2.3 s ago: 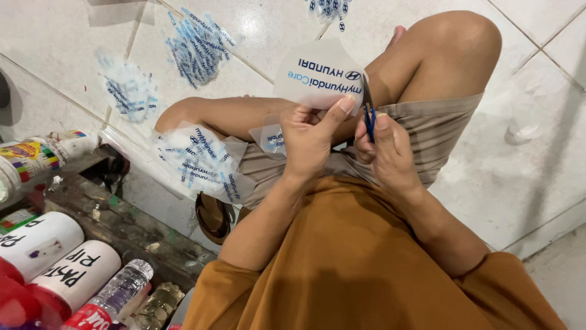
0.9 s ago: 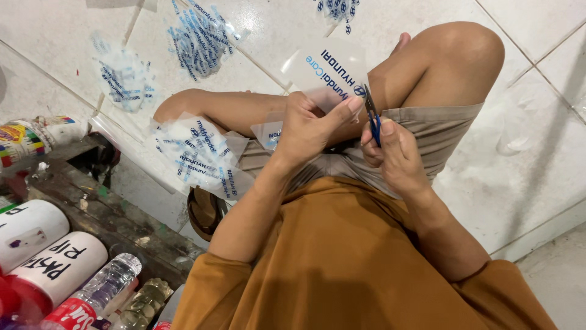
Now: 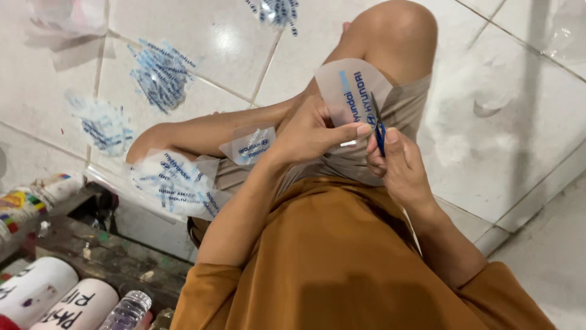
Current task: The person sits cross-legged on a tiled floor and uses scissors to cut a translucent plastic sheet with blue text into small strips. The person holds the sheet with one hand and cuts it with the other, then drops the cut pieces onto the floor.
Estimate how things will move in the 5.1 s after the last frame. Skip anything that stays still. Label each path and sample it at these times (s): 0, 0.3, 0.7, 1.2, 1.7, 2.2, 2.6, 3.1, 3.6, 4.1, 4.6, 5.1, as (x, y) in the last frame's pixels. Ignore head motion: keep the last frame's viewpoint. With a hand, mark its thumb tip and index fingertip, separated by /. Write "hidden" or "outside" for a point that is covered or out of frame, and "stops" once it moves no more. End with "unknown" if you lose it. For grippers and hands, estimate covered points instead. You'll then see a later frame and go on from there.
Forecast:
blue-handled thread scissors: (379, 126) (413, 133) (462, 133) (469, 109) (416, 119) (391, 133) (394, 133) (392, 130) (388, 133) (370, 117) (357, 117) (367, 126)
translucent sheet with blue Hyundai text: (353, 95) (402, 107) (448, 119) (432, 146) (381, 118) (370, 118) (372, 120) (371, 121) (361, 129) (336, 106) (319, 102) (332, 103)
left hand: (375, 130)/(365, 139) (406, 148)/(393, 152) (444, 156)/(434, 157) (416, 173)/(405, 174) (391, 125)/(392, 134) (388, 131)/(385, 142) (387, 134)/(383, 144) (384, 138)/(378, 147) (369, 147)/(367, 154) (340, 146)/(336, 124) (347, 99)/(347, 119) (347, 120)/(348, 118)
right hand: (394, 127)/(367, 147) (429, 132)/(397, 151) (478, 139)/(442, 162) (451, 125)/(446, 129) (433, 120)/(396, 128) (405, 131)/(378, 143) (409, 134)/(382, 147) (408, 133)/(384, 150) (404, 134)/(383, 155) (385, 118)/(356, 139) (371, 119)/(344, 140) (382, 126)/(356, 144)

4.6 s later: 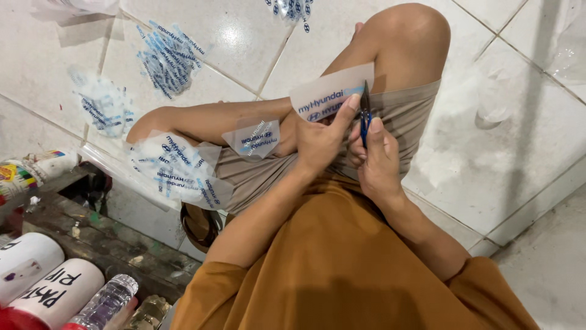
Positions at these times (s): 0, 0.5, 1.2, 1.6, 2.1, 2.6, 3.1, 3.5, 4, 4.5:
blue-handled thread scissors: (365, 115) (374, 124) (374, 133) (389, 139) (412, 143) (437, 139) (396, 153) (363, 129) (343, 86) (323, 124)
translucent sheet with blue Hyundai text: (331, 94) (344, 97) (344, 98) (370, 104) (408, 119) (427, 149) (356, 139) (320, 134) (316, 107) (285, 72)
left hand: (359, 94)/(357, 114) (358, 115)/(358, 114) (353, 125)/(357, 123) (373, 136)/(381, 130) (406, 151)/(413, 147) (428, 176)/(423, 175) (384, 147)/(381, 145) (334, 140)/(331, 118) (305, 123)/(308, 110) (288, 96)/(286, 91)
right hand: (379, 117)/(350, 136) (389, 126)/(361, 142) (389, 133)/(368, 153) (404, 145)/(384, 165) (427, 149)/(401, 167) (450, 147)/(426, 167) (381, 150)/(382, 152) (349, 131)/(353, 138) (334, 99)/(336, 81) (335, 123)/(313, 138)

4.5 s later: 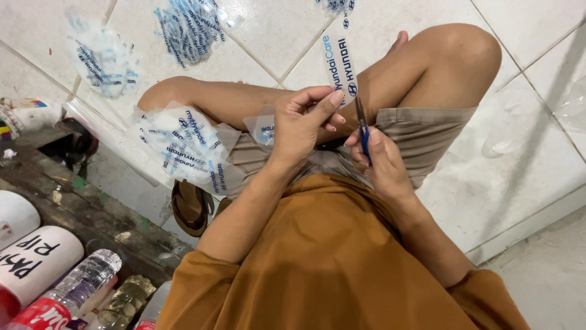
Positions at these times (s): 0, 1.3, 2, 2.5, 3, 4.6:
blue-handled thread scissors: (363, 128) (355, 116) (356, 119) (347, 93) (332, 33) (312, 24)
translucent sheet with blue Hyundai text: (340, 68) (342, 83) (345, 91) (339, 84) (325, 37) hidden
left hand: (338, 94)/(334, 88) (344, 109)/(339, 100) (336, 84)/(329, 101) (331, 77)/(326, 95) (324, 33)/(329, 51) (131, 13)/(135, 25)
right hand: (377, 130)/(347, 140) (367, 121)/(346, 140) (366, 119)/(348, 139) (359, 97)/(341, 122) (343, 43)/(335, 74) (314, 33)/(304, 45)

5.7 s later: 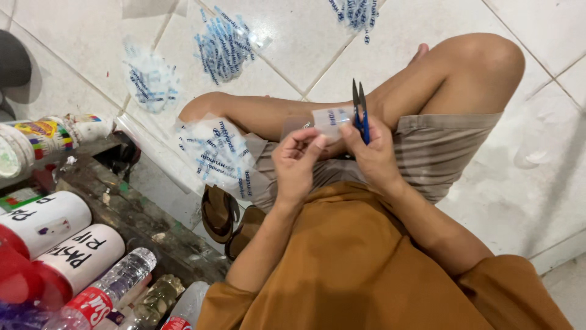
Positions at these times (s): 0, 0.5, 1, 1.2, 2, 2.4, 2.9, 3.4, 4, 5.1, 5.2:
blue-handled thread scissors: (361, 112) (382, 105) (365, 124) (368, 118) (395, 112) (440, 130) (433, 126) (427, 131) (428, 140) (424, 141) (430, 144)
translucent sheet with blue Hyundai text: (328, 124) (319, 104) (333, 94) (337, 98) (362, 96) (404, 97) (398, 96) (387, 97) (392, 107) (403, 111) (412, 113)
left hand: (320, 139)/(314, 128) (341, 118)/(337, 116) (352, 103)/(347, 98) (354, 103)/(350, 100) (384, 109)/(384, 110) (418, 120)/(416, 116) (416, 122)/(416, 124) (395, 125)/(395, 133) (397, 133)/(398, 137) (422, 131)/(419, 137) (430, 138)/(426, 143)
right hand: (346, 122)/(345, 122) (398, 112)/(372, 134) (379, 128)/(351, 140) (380, 125)/(353, 139) (409, 120)/(378, 137) (453, 136)/(417, 148) (446, 137)/(413, 150) (444, 141)/(413, 154) (444, 147)/(418, 162) (439, 151)/(413, 166) (445, 155)/(417, 169)

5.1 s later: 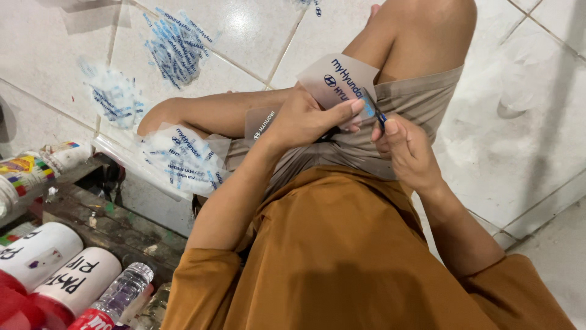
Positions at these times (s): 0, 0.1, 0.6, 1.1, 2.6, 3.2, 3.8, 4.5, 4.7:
blue-handled thread scissors: (377, 112) (385, 114) (436, 123) (475, 130) (390, 122) (396, 113) (399, 122) (404, 133) (406, 136)
translucent sheet with blue Hyundai text: (341, 85) (351, 86) (425, 105) (468, 132) (359, 85) (364, 87) (369, 94) (381, 103) (383, 105)
left hand: (362, 104)/(362, 110) (372, 109)/(370, 115) (438, 139)/(432, 141) (479, 167)/(469, 169) (374, 93)/(380, 101) (377, 99)/(381, 101) (377, 111)/(378, 122) (380, 127)/(381, 136) (382, 130)/(381, 138)
right hand: (393, 120)/(373, 139) (400, 123)/(378, 142) (450, 134)/(424, 156) (490, 145)/(452, 158) (404, 124)/(370, 135) (408, 120)/(379, 137) (413, 131)/(388, 148) (421, 140)/(396, 159) (424, 142)/(400, 161)

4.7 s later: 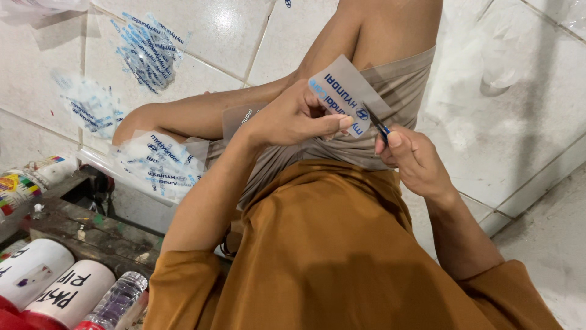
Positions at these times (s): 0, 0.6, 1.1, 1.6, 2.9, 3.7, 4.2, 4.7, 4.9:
blue-handled thread scissors: (379, 125) (397, 128) (406, 136) (417, 127) (343, 82) (322, 125) (319, 121) stops
translucent sheet with blue Hyundai text: (347, 96) (379, 103) (397, 110) (409, 122) (298, 95) (277, 88) stops
left hand: (348, 122)/(348, 130) (382, 135)/(381, 142) (389, 140)/(391, 143) (404, 150)/(402, 156) (295, 116)/(299, 119) (275, 108)/(281, 108) (277, 107)/(280, 108) (282, 111)/(283, 116) (286, 113)/(286, 119)
right hand: (396, 130)/(375, 151) (413, 136)/(388, 154) (418, 139)/(393, 155) (428, 135)/(406, 162) (334, 98)/(329, 108) (329, 126)/(318, 145) stops

